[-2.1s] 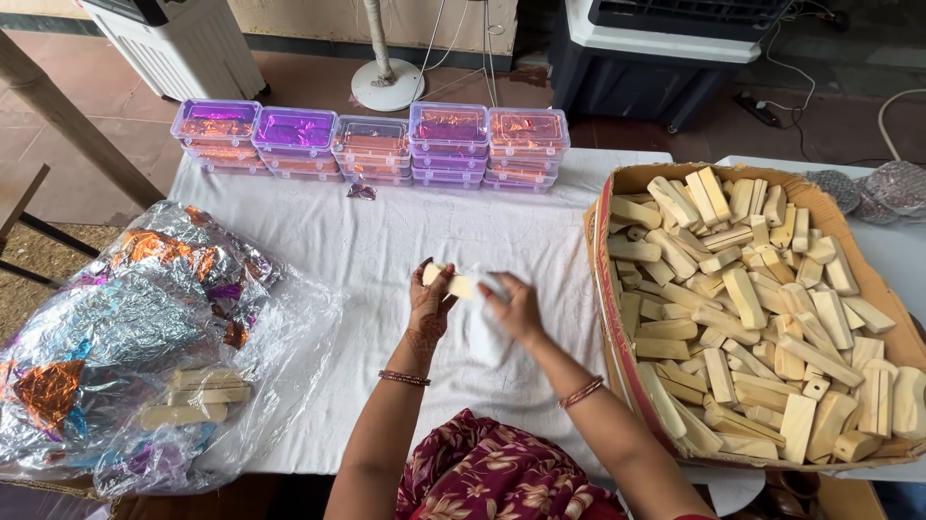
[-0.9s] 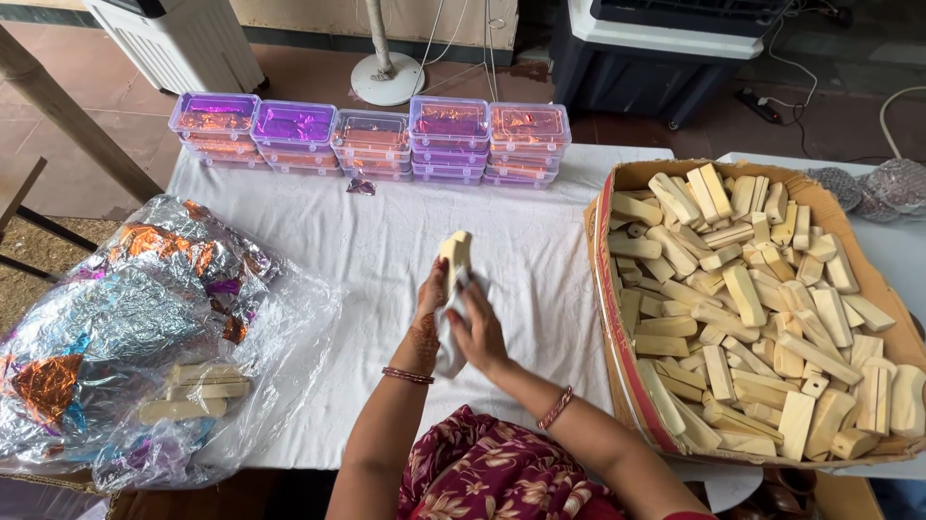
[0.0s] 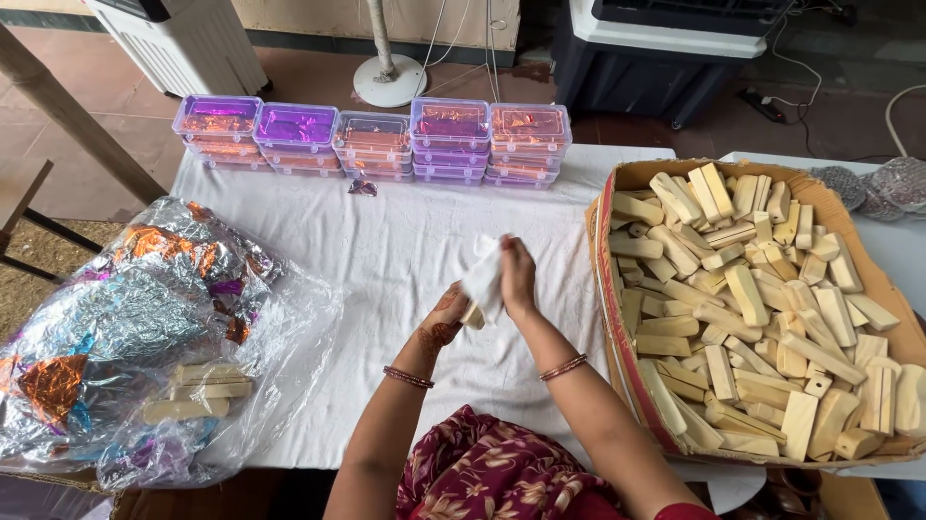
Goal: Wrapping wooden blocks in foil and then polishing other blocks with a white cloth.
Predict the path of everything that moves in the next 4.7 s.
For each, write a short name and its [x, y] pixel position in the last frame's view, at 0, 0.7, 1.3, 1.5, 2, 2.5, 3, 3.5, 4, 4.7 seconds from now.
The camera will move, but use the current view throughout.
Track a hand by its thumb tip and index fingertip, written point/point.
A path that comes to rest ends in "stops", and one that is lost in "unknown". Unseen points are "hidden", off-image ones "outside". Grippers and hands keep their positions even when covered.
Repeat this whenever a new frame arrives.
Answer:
pale wooden block: [476, 303] [487, 299] [475, 292] [478, 294] [487, 300] [475, 287] [464, 275] [460, 272] [481, 291] hidden
white polishing cloth: [485, 274] [508, 263] [499, 260] [481, 273] [498, 270] [481, 288] [465, 303] [465, 320] [506, 268] [474, 293]
left hand: [474, 283]/[485, 283] [476, 287]/[486, 265] [464, 272]/[480, 264] [464, 276]/[482, 275] [477, 285]/[494, 273] [462, 273]/[479, 268] [474, 281]/[487, 272] [457, 269]/[448, 248] [476, 282]/[495, 285] [457, 273]/[466, 267]
right hand: [494, 246]/[491, 251] [513, 248]/[521, 235] [495, 258]/[498, 236] [459, 283]/[471, 252] [486, 265]/[496, 242] [458, 296]/[463, 258] [446, 315]/[459, 270] [470, 292]/[482, 271] [483, 287]/[478, 273] [467, 309]/[465, 282]

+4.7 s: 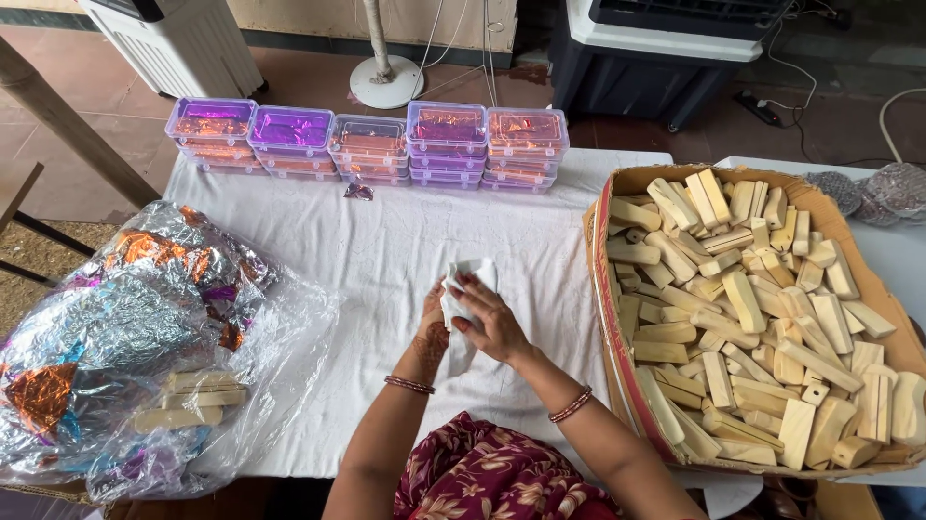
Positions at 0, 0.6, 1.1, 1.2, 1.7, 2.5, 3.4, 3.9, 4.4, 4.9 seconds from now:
pale wooden block: hidden hidden [460, 284] [466, 287] [492, 274] [481, 318] [434, 282] [458, 310] stops
white polishing cloth: [466, 298] [485, 284] [476, 339] [492, 327] [488, 295] [499, 269] [460, 329] [453, 293] [472, 291] [489, 291]
left hand: [449, 276]/[459, 270] [464, 284]/[480, 285] [456, 279]/[444, 262] [453, 283]/[439, 263] [469, 291]/[489, 291] [469, 291]/[481, 280] [441, 288]/[427, 259] [448, 332]/[439, 298] stops
right hand: [459, 314]/[457, 286] [458, 295]/[469, 279] [471, 308]/[480, 284] [482, 308]/[488, 285] [458, 341]/[465, 294] [481, 268]/[499, 234] [444, 309]/[453, 280] [443, 321]/[440, 298] [449, 321]/[452, 288] [447, 313]/[460, 281]

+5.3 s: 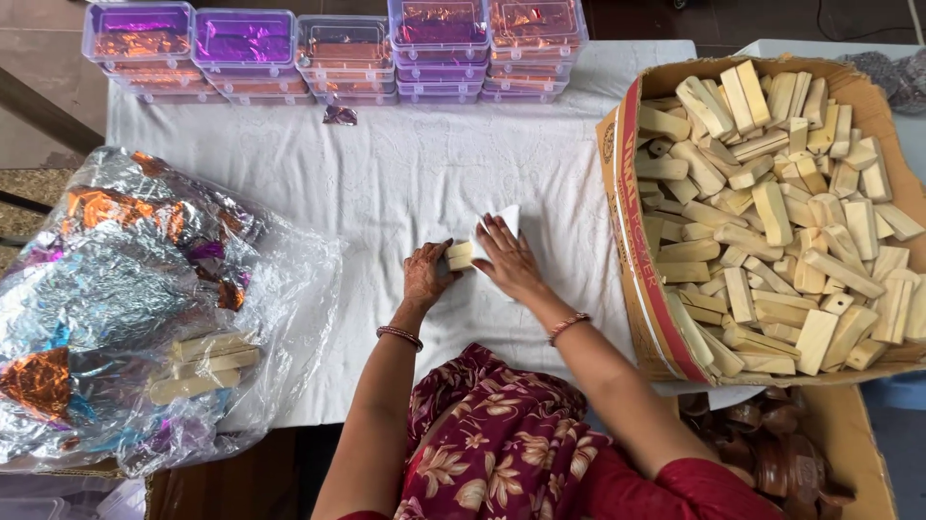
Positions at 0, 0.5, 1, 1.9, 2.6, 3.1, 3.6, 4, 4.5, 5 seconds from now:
pale wooden block: [463, 256] [465, 255] [460, 256] [459, 258] [460, 257] [463, 258] [465, 258] [461, 258] [466, 254] [495, 224]
white polishing cloth: [501, 234] [507, 231] [496, 238] [494, 239] [483, 263] [494, 263] [497, 248] [486, 255] [507, 237] [511, 236]
left hand: [461, 277]/[448, 240] [463, 276]/[449, 239] [465, 275]/[451, 239] [464, 281]/[450, 241] [461, 281]/[450, 244] [462, 278]/[451, 244] [464, 279]/[452, 245] [463, 279]/[452, 245] [465, 277]/[453, 243] [481, 245]/[492, 235]
right hand: [464, 265]/[469, 225] [473, 259]/[479, 225] [462, 267]/[464, 233] [461, 274]/[461, 238] [467, 292]/[463, 264] [473, 276]/[468, 254] [475, 272]/[472, 256] [478, 266]/[470, 259] [485, 271]/[479, 238] [498, 260]/[496, 228]

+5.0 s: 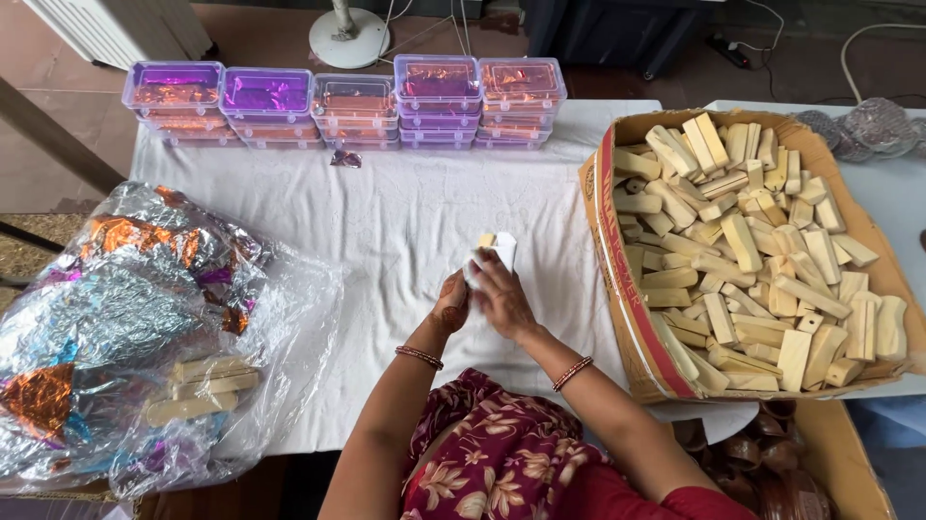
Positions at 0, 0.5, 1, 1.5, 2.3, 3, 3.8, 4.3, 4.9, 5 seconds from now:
pale wooden block: [482, 254] [466, 255] [450, 255] [444, 258] [468, 293] [467, 279] [464, 260] hidden hidden hidden
white polishing cloth: [495, 259] [483, 252] [457, 267] [445, 283] [474, 271] [473, 256] [487, 270] [485, 238] [473, 267] [474, 268]
left hand: [468, 273]/[479, 265] [452, 268]/[471, 269] [436, 250]/[451, 243] [434, 265]/[451, 255] [457, 266]/[471, 260] [449, 265]/[459, 251] [450, 261]/[451, 240] [455, 260]/[475, 264] [458, 270]/[473, 261] [455, 261]/[446, 249]
right hand: [483, 281]/[481, 251] [456, 281]/[461, 250] [442, 286]/[447, 247] [437, 302]/[426, 277] [476, 239]/[475, 238] [463, 264]/[464, 236] [482, 243]/[484, 236] [453, 258]/[459, 239] [465, 244]/[472, 232] [474, 241]/[476, 243]

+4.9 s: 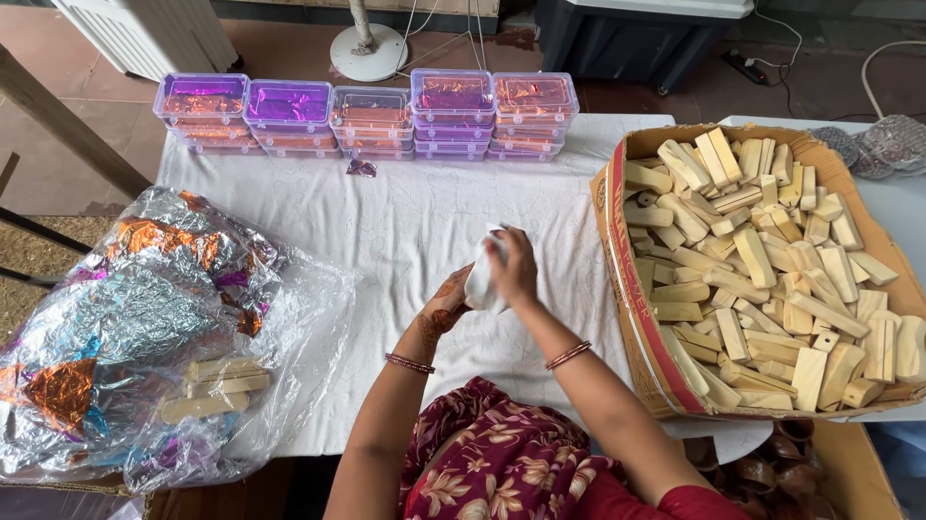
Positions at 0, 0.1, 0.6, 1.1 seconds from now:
white polishing cloth: [483, 272] [485, 273] [491, 247] [484, 261]
left hand: [469, 275]/[483, 267] [466, 265]/[458, 254] [467, 262]/[480, 262] [466, 264]/[472, 252]
right hand: [476, 248]/[483, 237] [485, 246]/[487, 249] [468, 249]/[511, 207] [478, 242]/[507, 217]

